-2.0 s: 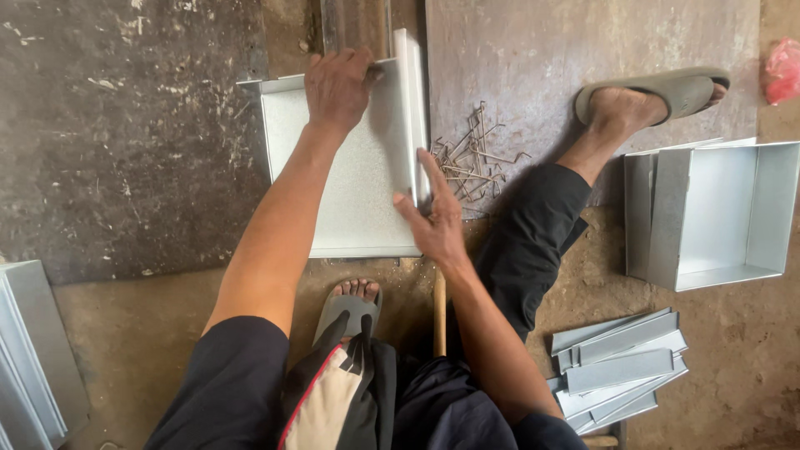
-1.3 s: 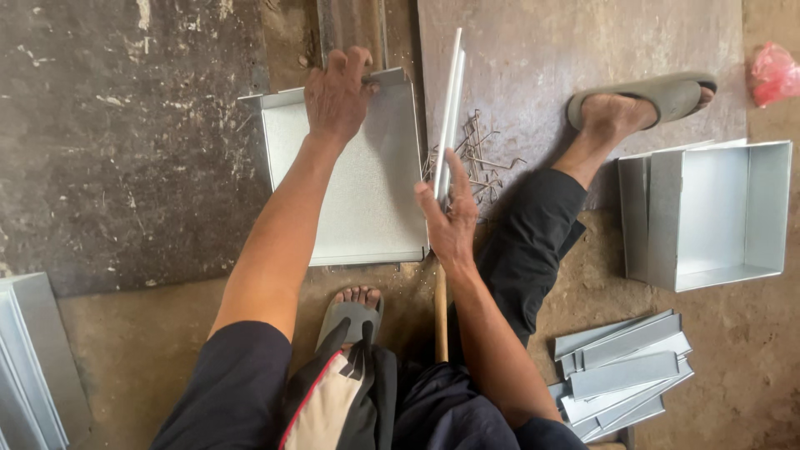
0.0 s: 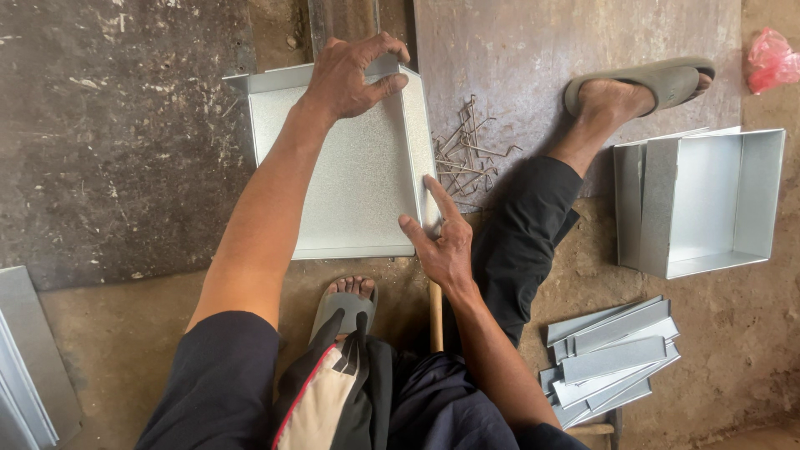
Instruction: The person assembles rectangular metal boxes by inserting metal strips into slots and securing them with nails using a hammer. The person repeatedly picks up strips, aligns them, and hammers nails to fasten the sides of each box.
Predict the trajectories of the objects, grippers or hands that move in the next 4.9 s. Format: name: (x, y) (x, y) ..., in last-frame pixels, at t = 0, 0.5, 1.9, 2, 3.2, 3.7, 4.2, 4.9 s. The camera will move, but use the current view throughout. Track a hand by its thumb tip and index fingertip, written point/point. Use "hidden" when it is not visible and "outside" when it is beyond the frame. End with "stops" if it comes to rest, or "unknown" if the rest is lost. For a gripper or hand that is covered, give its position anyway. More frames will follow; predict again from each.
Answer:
open sheet-metal box: (342, 167) (342, 167) (331, 187) (331, 185) (332, 193) (323, 196) (315, 181) (310, 183)
folded metal side strip: (419, 150) (416, 138) (400, 176) (401, 174) (401, 184) (396, 190) (390, 177) (385, 182)
left hand: (413, 86)/(405, 60) (407, 77)/(398, 42) (419, 227)/(391, 189) (418, 226)/(391, 189) (418, 225)/(390, 189) (411, 226)/(379, 179) (395, 223)/(396, 225) (392, 234)/(388, 235)
right hand: (403, 219)/(426, 182) (390, 207)/(424, 169) (415, 255)/(418, 249) (414, 257)/(417, 254) (413, 255)/(421, 250) (407, 261)/(411, 245) (405, 254)/(413, 241) (400, 255)/(404, 245)

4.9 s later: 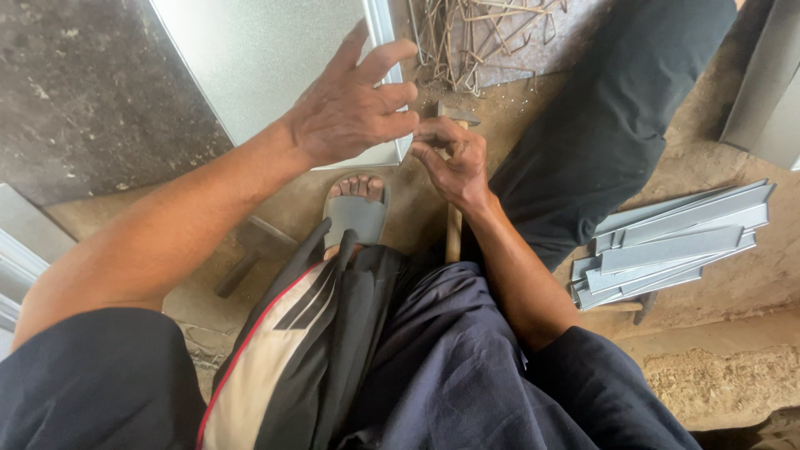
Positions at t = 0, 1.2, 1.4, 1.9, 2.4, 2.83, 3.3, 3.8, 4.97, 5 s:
open sheet-metal box: (265, 53) (268, 33) (268, 21) (268, 20) (265, 23) (268, 34) (262, 64) stops
folded metal side strip: (381, 35) (394, 38) (397, 30) (393, 12) (388, 19) (390, 27) (375, 37) stops
wooden-handled hammer: (454, 212) outside outside outside (449, 62) (472, 165) (460, 187) (468, 210) stops
dark T-shaped metal block: (256, 246) hidden hidden hidden hidden hidden hidden (247, 241) outside outside
left hand: (394, 123)/(389, 124) outside outside outside outside outside (250, 130)/(203, 90) (292, 212)/(272, 188) outside outside
right hand: (410, 147)/(414, 133) (476, 38)/outside outside outside (440, 88)/(441, 47) (472, 188)/(474, 145) (455, 168)/(488, 126) (383, 97)/(413, 31) (412, 123)/(424, 75) (423, 128)/(431, 95)

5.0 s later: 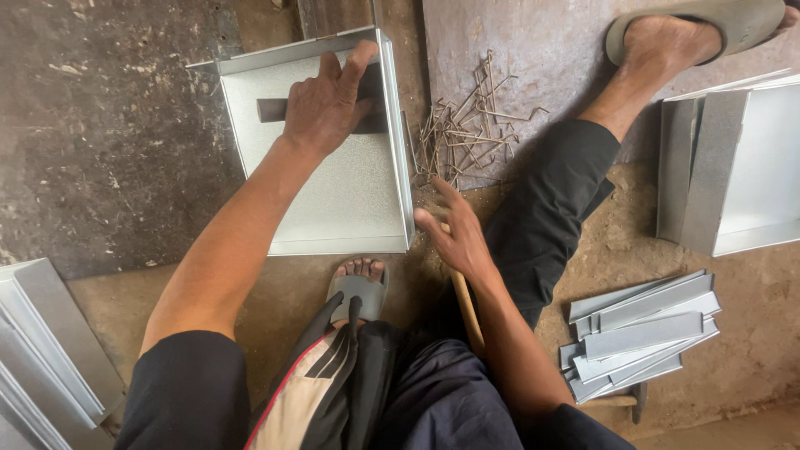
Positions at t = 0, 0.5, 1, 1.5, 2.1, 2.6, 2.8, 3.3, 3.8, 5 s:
open sheet-metal box: (322, 160) (322, 160) (322, 160) (322, 160) (322, 160) (322, 160) (322, 160) (322, 160) (322, 160) (261, 143)
folded metal side strip: (396, 135) (396, 135) (396, 135) (396, 135) (396, 135) (396, 135) (396, 135) (396, 135) (396, 135) (124, 155)
wooden-handled hammer: (460, 288) (474, 187) (540, 129) (447, 153) (461, 189) (481, 252) (526, 232) (456, 270) (448, 282) (454, 286)
dark T-shaped metal block: (335, 108) (337, 109) (336, 110) (335, 131) (359, 230) (357, 230) (355, 228) (348, 224) (246, 336) (269, 335)
left hand: (368, 101)/(366, 49) (370, 100)/(392, 50) (368, 98)/(381, 54) (368, 118)/(356, 44) (390, 217)/(402, 181) (381, 215)/(393, 187) (378, 215)/(392, 185) (354, 220)/(330, 161) (259, 334)/(239, 320) (154, 157)/(135, 132)
right hand: (420, 221)/(426, 197) (468, 214)/(471, 206) (499, 154)/(483, 177) (424, 194)/(433, 207) (446, 220)/(441, 246) (476, 279)/(473, 309) (483, 269)/(477, 298) (451, 286)/(448, 302) (449, 249)/(463, 224) (428, 193)/(411, 186)

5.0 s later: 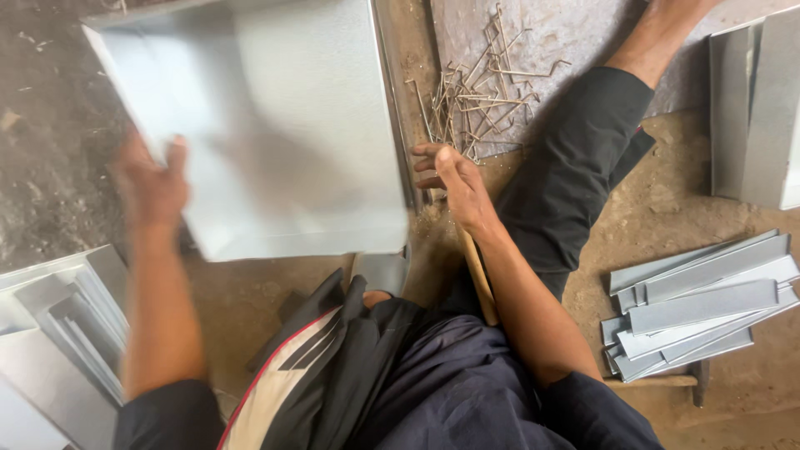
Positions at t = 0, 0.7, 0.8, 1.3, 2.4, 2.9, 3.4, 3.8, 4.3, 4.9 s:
open sheet-metal box: (269, 119) (328, 118) (328, 118) (328, 118) (328, 118) (328, 118) (338, 132) (339, 138) (341, 141) (346, 139)
folded metal side strip: (148, 138) (264, 146) stops
bent wire nail: hidden hidden hidden (587, 56) (485, 188) (482, 213) (476, 220) (472, 221) (468, 220) (430, 222)
left hand: (179, 141)/(162, 121) (246, 151)/(214, 130) (225, 163)/(194, 141) (218, 156)/(197, 145) (401, 162)/(437, 188) (437, 199)/(439, 208) (365, 175)/(365, 181) stops
right hand: (439, 157)/(423, 153) (510, 59)/(514, 57) (510, 37)/(514, 34) (581, 33)/(580, 33) (516, 193)/(506, 186) (539, 215)/(514, 209) (519, 208)/(498, 212) (509, 210)/(487, 216) (506, 209)/(486, 214) (450, 213)/(445, 215)

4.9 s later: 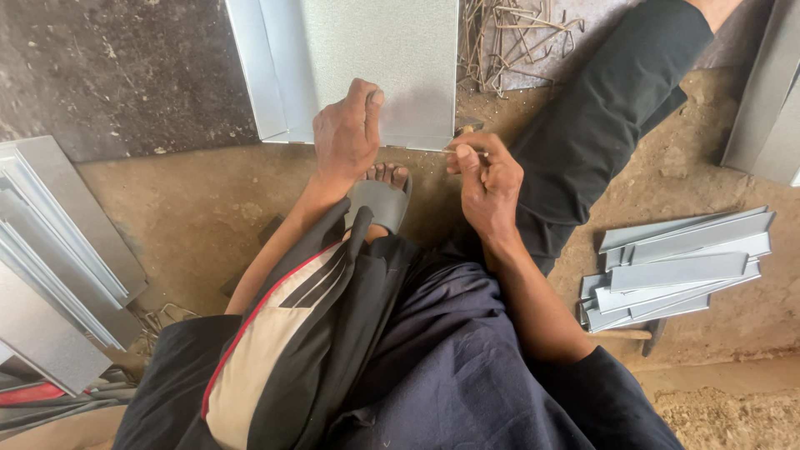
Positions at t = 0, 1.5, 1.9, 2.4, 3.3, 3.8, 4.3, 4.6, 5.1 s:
open sheet-metal box: (348, 44) (347, 4) stops
bent wire nail: hidden (455, 31) outside outside hidden hidden hidden hidden hidden
folded metal side strip: (679, 271) (679, 271) (679, 271) (679, 271) (679, 271) (679, 271) (688, 271) (689, 269) outside
left hand: (378, 92)/(374, 97) (467, 37)/(479, 14) outside outside outside outside (354, 35)/(366, 21) (342, 43)/(350, 33) (461, 66)/(477, 33)
right hand: (466, 146)/(459, 147) (478, 41)/(476, 40) outside outside outside (649, 247)/(659, 254) (667, 245)/(665, 251) (662, 235)/(669, 240) (743, 270)/(733, 272)

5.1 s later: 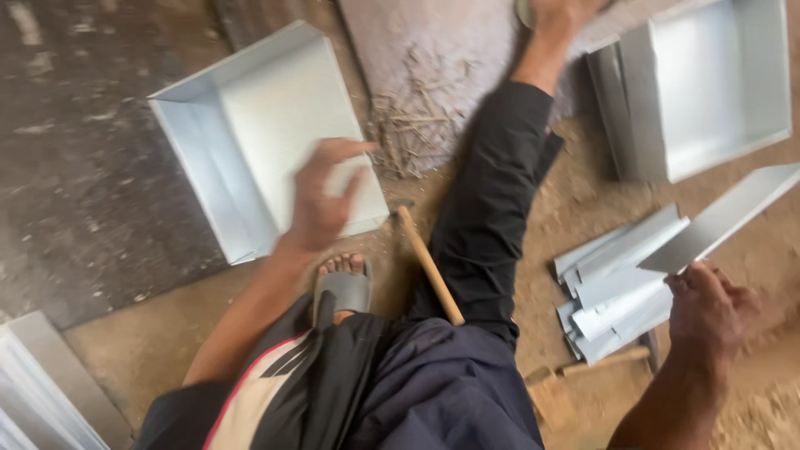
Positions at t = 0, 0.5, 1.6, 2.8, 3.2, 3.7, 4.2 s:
open sheet-metal box: (269, 140) (269, 140) (292, 158) (291, 153) (287, 153) (270, 151) (273, 170)
folded metal side strip: (722, 219) (393, 209) (358, 121) (352, 112) (337, 132) (329, 116) (345, 151)
left hand: (364, 173)/(365, 150) (416, 188)/(402, 121) (345, 64)/(325, 31) (334, 52)/(312, 9) (329, 48)/(314, 16) (363, 202)/(335, 167) (376, 201)/(325, 152)
right hand: (675, 265)/(671, 269) (447, 229)/(461, 171) (378, 204)/(391, 149) (361, 198)/(385, 202) (349, 176)/(347, 152) (362, 162)/(351, 150) (387, 214)/(383, 203)

